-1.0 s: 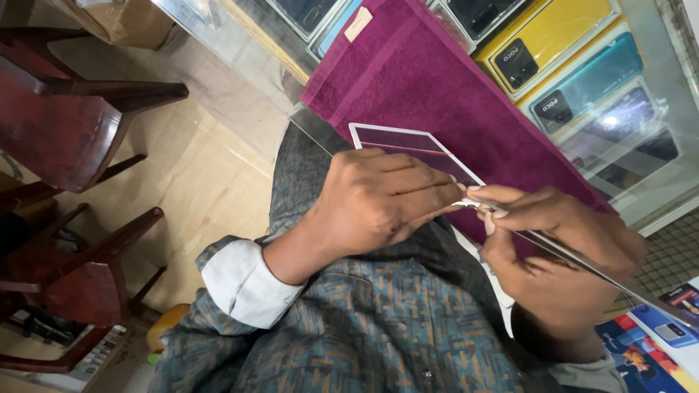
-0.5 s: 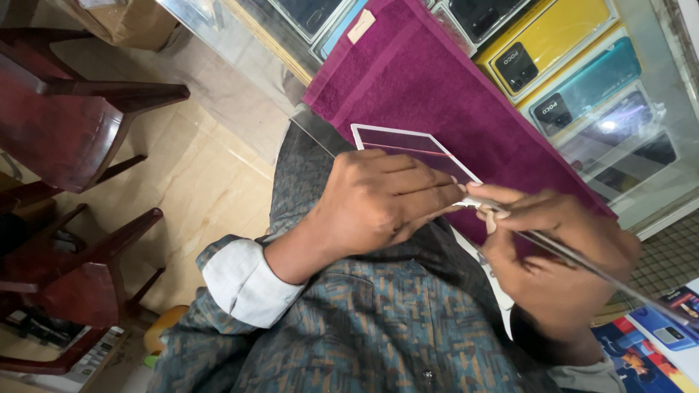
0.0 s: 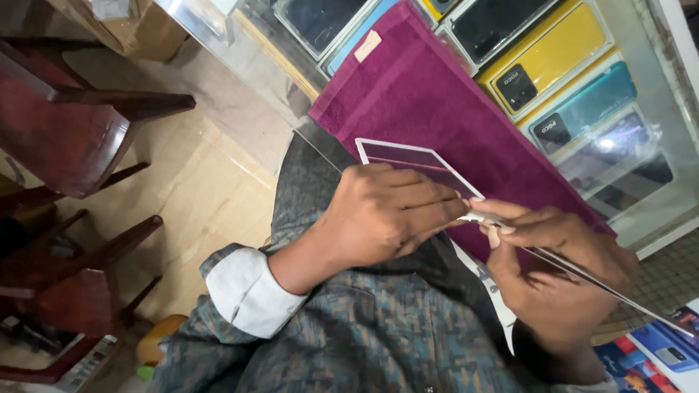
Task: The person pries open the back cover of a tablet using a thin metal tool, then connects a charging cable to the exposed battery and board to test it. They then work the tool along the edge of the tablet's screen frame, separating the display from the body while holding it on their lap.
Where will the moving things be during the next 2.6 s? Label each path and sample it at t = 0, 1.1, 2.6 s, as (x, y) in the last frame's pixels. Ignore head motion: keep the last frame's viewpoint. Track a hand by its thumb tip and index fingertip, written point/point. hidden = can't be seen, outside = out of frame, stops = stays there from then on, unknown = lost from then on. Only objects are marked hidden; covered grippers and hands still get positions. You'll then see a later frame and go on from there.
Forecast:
thin metal pry tool: (587, 278) (571, 291) (576, 280)
left hand: (448, 222)/(464, 206) (455, 222)/(461, 205) (447, 221)/(450, 206)
right hand: (495, 225)/(509, 231) (491, 219)/(507, 234) (483, 228)/(496, 239)

